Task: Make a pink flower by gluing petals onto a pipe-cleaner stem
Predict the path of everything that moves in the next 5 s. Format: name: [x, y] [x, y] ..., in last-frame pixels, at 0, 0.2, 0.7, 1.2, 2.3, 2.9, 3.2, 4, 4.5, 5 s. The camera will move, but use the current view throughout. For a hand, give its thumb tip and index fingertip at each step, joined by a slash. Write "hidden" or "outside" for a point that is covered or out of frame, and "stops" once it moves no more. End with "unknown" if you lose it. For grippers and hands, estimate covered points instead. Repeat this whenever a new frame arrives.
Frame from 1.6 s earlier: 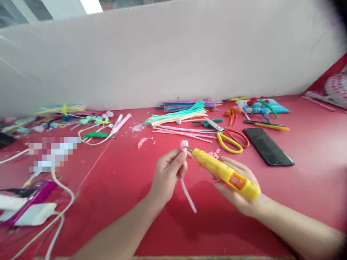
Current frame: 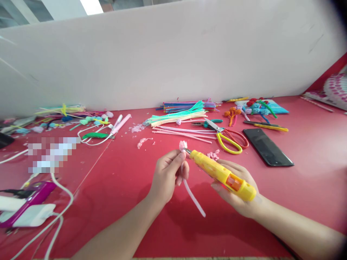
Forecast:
yellow hot glue gun: [222, 174] [222, 175] [218, 169] [193, 186] [204, 187] stops
pink flower on pipe-cleaner stem: [184, 179] [184, 179] [178, 164] [182, 177] [187, 190] [189, 194] stops
small pink petal: hidden hidden hidden hidden [209, 158] [205, 164] stops
left hand: [185, 153]/[186, 167] [185, 153]/[185, 166] [181, 150]/[180, 163] [189, 156]/[191, 167] [199, 165]/[201, 178] [202, 171]/[198, 185] stops
right hand: [211, 181]/[216, 185] [211, 182]/[216, 186] [210, 175]/[215, 179] [201, 190]/[196, 179] [216, 159]/[214, 158] [208, 165]/[206, 167] [210, 167]/[213, 162] [209, 169]/[207, 165] [211, 171]/[210, 166] [212, 169]/[208, 166]

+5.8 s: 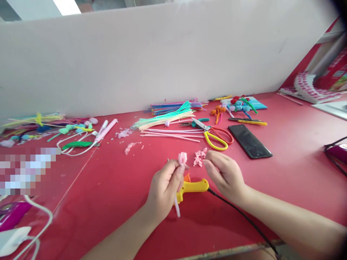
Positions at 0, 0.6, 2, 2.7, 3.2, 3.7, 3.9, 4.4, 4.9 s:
yellow hot glue gun: [190, 187] [184, 176] [205, 169] [204, 169] [193, 167] [191, 187] stops
pink flower on pipe-cleaner stem: [177, 186] [160, 176] [166, 183] [166, 183] [160, 172] [168, 184] [168, 185] [170, 189] [174, 195]
left hand: [181, 167]/[185, 175] [163, 151]/[165, 155] [169, 154]/[171, 157] [169, 153]/[171, 157] [163, 149]/[163, 155] [174, 157]/[174, 164] [175, 158]/[176, 164] [180, 160]/[181, 167] [187, 165]/[188, 172]
right hand: [206, 160]/[214, 175] [197, 184]/[189, 172] [197, 178]/[204, 181] [196, 179]/[198, 178] [193, 175]/[195, 174] [205, 158]/[202, 160] [203, 163]/[204, 165] [199, 161]/[192, 160] [197, 161]/[195, 164]

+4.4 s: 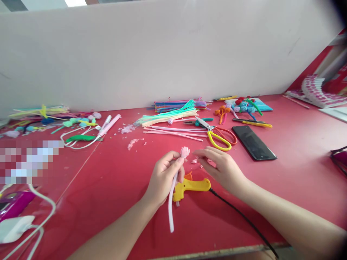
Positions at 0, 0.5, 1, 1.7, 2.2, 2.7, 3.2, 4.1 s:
pink flower on pipe-cleaner stem: [173, 186] [176, 193] [177, 195] [178, 195] [180, 194] [180, 192] [178, 173] [188, 164]
left hand: [183, 158]/[184, 165] [191, 163]/[190, 171] [191, 165]/[191, 173] [192, 164]/[192, 174] [193, 167]/[194, 174] [191, 165]/[192, 171] [184, 164]/[190, 165] [188, 163]/[192, 165]
right hand: [202, 160]/[195, 158] [201, 159]/[199, 163] [199, 161]/[198, 161] [199, 166]/[199, 161] [201, 165]/[200, 162] [201, 166]/[201, 162] [214, 147]/[212, 156] [188, 166]/[187, 168]

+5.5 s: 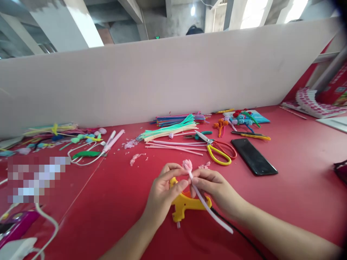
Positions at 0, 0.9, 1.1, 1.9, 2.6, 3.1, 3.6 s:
pink flower on pipe-cleaner stem: [201, 196] [200, 199] [200, 199] [199, 198] [186, 199] [185, 198] [181, 193]
left hand: [184, 181]/[188, 176] [190, 184]/[190, 181] [187, 184]/[189, 185] [174, 169]/[171, 182] [187, 182]/[188, 183] [192, 188]/[195, 192] [185, 180]/[184, 182]
right hand: [193, 179]/[191, 187] [194, 181]/[195, 186] [191, 180]/[194, 186] [194, 178]/[196, 184] [196, 183]/[197, 182] [203, 189]/[198, 187] [201, 185]/[197, 182]

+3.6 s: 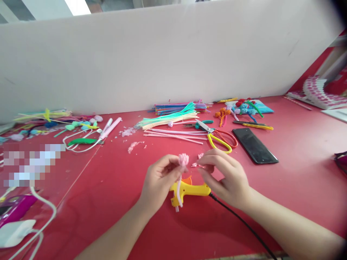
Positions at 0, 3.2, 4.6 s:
yellow hot glue gun: [187, 190] [228, 161] [211, 174]
pink flower on pipe-cleaner stem: [179, 179] [180, 181] [184, 184]
left hand: [184, 166]/[183, 169] [178, 159]/[175, 165] [181, 161]/[178, 167]
right hand: [201, 171]/[197, 168] [210, 178]/[201, 180] [203, 179]/[204, 182]

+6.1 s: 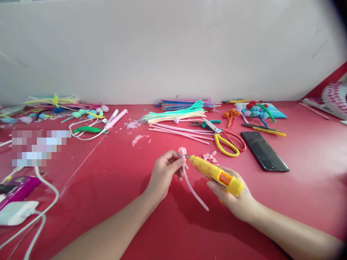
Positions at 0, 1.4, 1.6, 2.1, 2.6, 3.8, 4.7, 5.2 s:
yellow hot glue gun: [216, 176] [193, 194] stops
pink flower on pipe-cleaner stem: [188, 181] [176, 187] [177, 187] [176, 187] [177, 192] [178, 196] stops
left hand: [186, 158]/[182, 164] [182, 158]/[179, 164] [183, 158]/[179, 164] [182, 158]/[179, 164] [186, 161]/[182, 167] [190, 165]/[186, 173] stops
right hand: [207, 180]/[208, 185] [199, 164]/[198, 167] [201, 159]/[198, 161] [209, 162]/[205, 163] [202, 157]/[197, 156] [199, 162]/[201, 160] [198, 165]/[193, 161] [198, 166]/[195, 162]

